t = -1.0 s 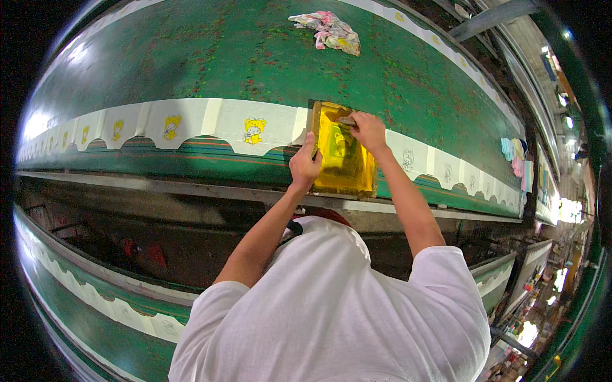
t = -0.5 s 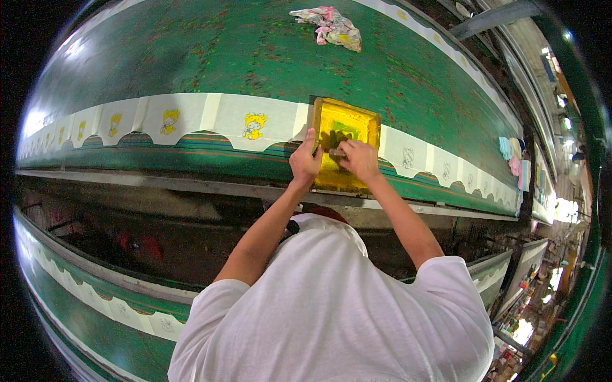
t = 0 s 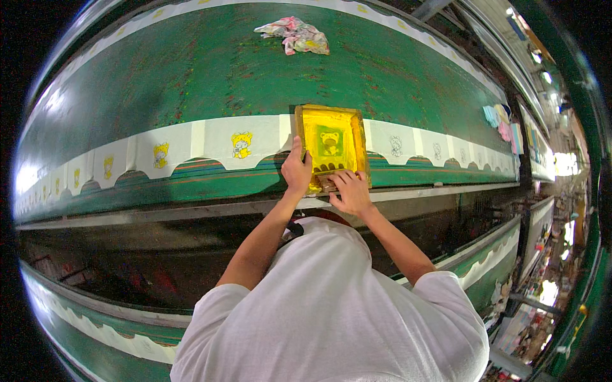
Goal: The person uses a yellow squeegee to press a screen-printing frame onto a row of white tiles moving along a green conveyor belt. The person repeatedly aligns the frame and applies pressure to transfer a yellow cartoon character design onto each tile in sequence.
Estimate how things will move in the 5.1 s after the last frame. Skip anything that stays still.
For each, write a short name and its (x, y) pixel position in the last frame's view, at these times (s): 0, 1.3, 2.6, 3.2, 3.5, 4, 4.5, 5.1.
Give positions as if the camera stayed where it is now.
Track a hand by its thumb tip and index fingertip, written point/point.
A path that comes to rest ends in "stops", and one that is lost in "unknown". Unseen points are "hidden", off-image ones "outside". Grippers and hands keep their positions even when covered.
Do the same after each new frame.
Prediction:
yellow-inked wooden screen-printing frame: (331, 149) (383, 149) (385, 153) (390, 151) stops
small squeegee with yellow blade: (333, 181) (384, 183) (382, 183) (383, 174) (391, 172) (389, 152) (395, 125) (388, 135)
left hand: (308, 154)/(296, 137) (363, 152)/(356, 134) (364, 155)/(357, 140) (369, 155)/(362, 139) (373, 154)/(366, 138) stops
right hand: (330, 193)/(332, 177) (404, 168)/(409, 162) (402, 171)/(408, 164) (399, 179)/(392, 169) (401, 177)/(399, 170) (394, 159)/(395, 151) (398, 132)/(401, 122) (392, 141)/(394, 134)

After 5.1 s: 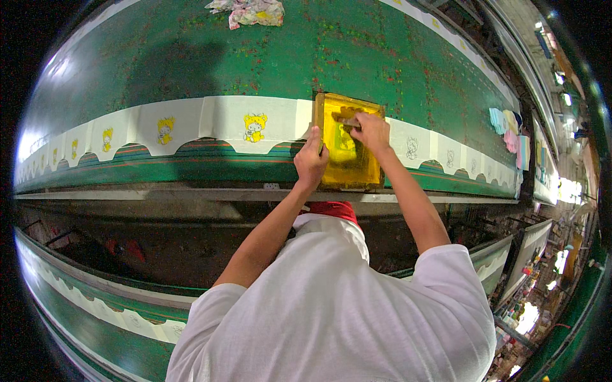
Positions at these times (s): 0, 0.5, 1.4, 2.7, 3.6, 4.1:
yellow-inked wooden screen-printing frame: (349, 141) (348, 142) (346, 143) (374, 141) (407, 152) (408, 154)
small squeegee with yellow blade: (353, 122) (348, 171) (370, 156) (391, 155) (413, 167) (417, 167)
left hand: (324, 148)/(314, 127) (324, 144)/(316, 125) (325, 148)/(313, 123) (345, 145)/(338, 122) (381, 154)/(376, 137) (382, 157)/(375, 139)
right hand: (353, 130)/(356, 121) (350, 179)/(353, 168) (370, 152)/(380, 152) (399, 151)/(402, 150) (427, 163)/(427, 162) (430, 165)/(431, 161)

